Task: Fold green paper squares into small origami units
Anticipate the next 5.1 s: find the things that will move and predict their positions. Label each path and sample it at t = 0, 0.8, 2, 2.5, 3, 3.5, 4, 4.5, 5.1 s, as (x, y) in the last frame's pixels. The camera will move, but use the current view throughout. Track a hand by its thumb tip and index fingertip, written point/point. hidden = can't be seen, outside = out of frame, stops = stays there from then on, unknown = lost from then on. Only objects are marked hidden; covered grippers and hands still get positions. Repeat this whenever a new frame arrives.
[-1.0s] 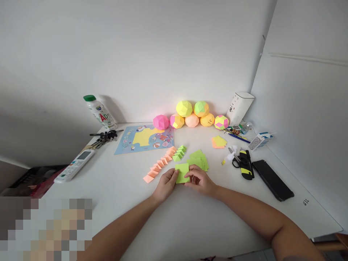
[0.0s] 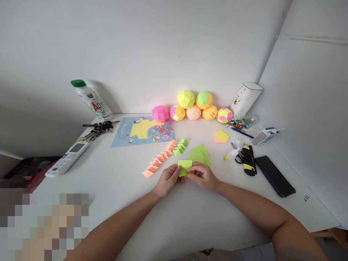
green paper square: (184, 167) (186, 168) (185, 167) (186, 168) (189, 173) (186, 171) (187, 172) (194, 165) (187, 170)
left hand: (182, 167)/(186, 174) (188, 174)/(188, 175) (186, 171)/(186, 173) (187, 173)/(185, 177) (188, 176)/(185, 185) (187, 173)/(183, 181) (189, 175)/(184, 184) (186, 172)/(183, 176) (187, 174)/(183, 177)
right hand: (189, 176)/(187, 174) (190, 173)/(191, 174) (190, 171)/(192, 176) (191, 171)/(196, 177) (190, 179)/(193, 179) (191, 174)/(193, 174) (190, 178)/(194, 178) (194, 172)/(198, 173) (190, 175)/(194, 177)

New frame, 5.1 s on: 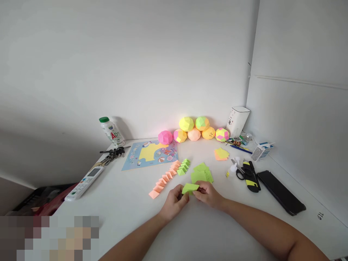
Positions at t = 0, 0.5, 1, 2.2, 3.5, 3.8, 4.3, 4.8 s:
left hand: (189, 191)/(186, 196) (190, 192)/(190, 194) (187, 186)/(186, 190) (191, 193)/(192, 191) (189, 187)/(188, 196) stops
right hand: (193, 193)/(197, 195) (193, 192)/(196, 194) (194, 195)/(193, 187) (193, 190)/(195, 193) (192, 187)/(194, 185) (191, 189)/(194, 194) stops

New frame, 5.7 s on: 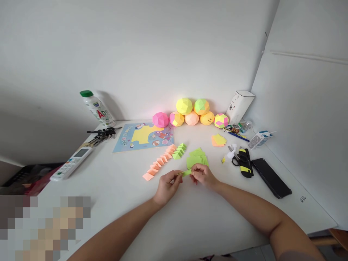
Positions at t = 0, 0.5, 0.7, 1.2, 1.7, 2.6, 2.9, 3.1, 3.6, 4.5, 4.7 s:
green paper square: (186, 173) (185, 175) (185, 175) (186, 173) (185, 175) (184, 175) (185, 178) (187, 180) (187, 177) stops
left hand: (181, 175)/(184, 178) (186, 177)/(187, 180) (186, 178)/(186, 181) (183, 174)/(183, 173) (182, 173)/(184, 175) (185, 176)/(184, 177) (185, 178)/(184, 181) (186, 180)/(185, 182) (182, 174)/(180, 177) (187, 179)/(184, 184) (186, 179)/(184, 184)
right hand: (191, 174)/(194, 175) (188, 175)/(188, 176) (187, 176)/(187, 177) (188, 177)/(186, 173) (188, 180)/(184, 175) (188, 176)/(186, 178) (188, 179)/(188, 181) (189, 182)/(190, 183) (190, 175)/(190, 174) (188, 179)/(189, 180) (188, 180)/(190, 181)

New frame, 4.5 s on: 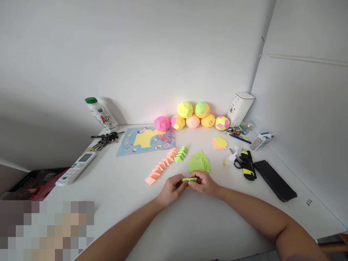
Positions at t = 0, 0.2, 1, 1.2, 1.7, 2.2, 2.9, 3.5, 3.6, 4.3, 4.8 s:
left hand: (189, 183)/(187, 188) (189, 183)/(186, 188) (183, 175)/(183, 184) (183, 174)/(184, 183) (184, 176)/(181, 175) (186, 180)/(187, 173) (188, 181)/(186, 182) (186, 179)/(184, 181) (186, 178)/(183, 181) (185, 179)/(186, 177) (185, 180)/(189, 173)
right hand: (190, 183)/(191, 183) (190, 184)/(193, 185) (192, 177)/(190, 173) (191, 178)/(190, 175) (191, 180)/(190, 178) (193, 180)/(188, 174) (191, 180)/(190, 179) (189, 182)/(195, 181) (190, 181)/(197, 181) (190, 179)/(194, 183) (190, 179)/(192, 183)

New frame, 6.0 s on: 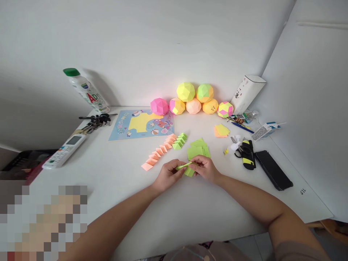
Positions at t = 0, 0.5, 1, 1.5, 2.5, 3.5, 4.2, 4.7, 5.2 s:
left hand: (186, 168)/(188, 168) (186, 168)/(186, 171) (186, 168)/(184, 173) (185, 168)/(183, 173) (188, 168)/(185, 168) (188, 167)/(184, 167) (187, 166)/(182, 168) (180, 160)/(178, 164) (184, 166)/(180, 168)
right hand: (190, 166)/(190, 165) (190, 166)/(190, 166) (190, 166)/(191, 165) (193, 163)/(191, 165) (190, 167)/(189, 172) (189, 168)/(185, 168) stops

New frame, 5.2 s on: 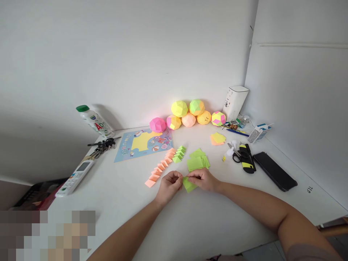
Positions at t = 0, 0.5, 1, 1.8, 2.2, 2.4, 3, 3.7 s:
green paper square: (189, 184) (190, 186) (187, 182) (187, 177) (186, 176) (187, 177) (187, 182) (188, 183)
left hand: (184, 177)/(181, 179) (187, 181)/(185, 184) (183, 176)/(180, 179) (178, 172)/(176, 177) (178, 170)/(181, 170) (184, 173)/(182, 169) (185, 178)/(183, 168) (186, 180)/(181, 179)
right hand: (189, 179)/(185, 180) (191, 182)/(190, 183) (193, 178)/(194, 180) (192, 170)/(193, 173) (191, 172)/(193, 174) (191, 173)/(191, 173) (189, 181)/(189, 178) (189, 182)/(191, 179)

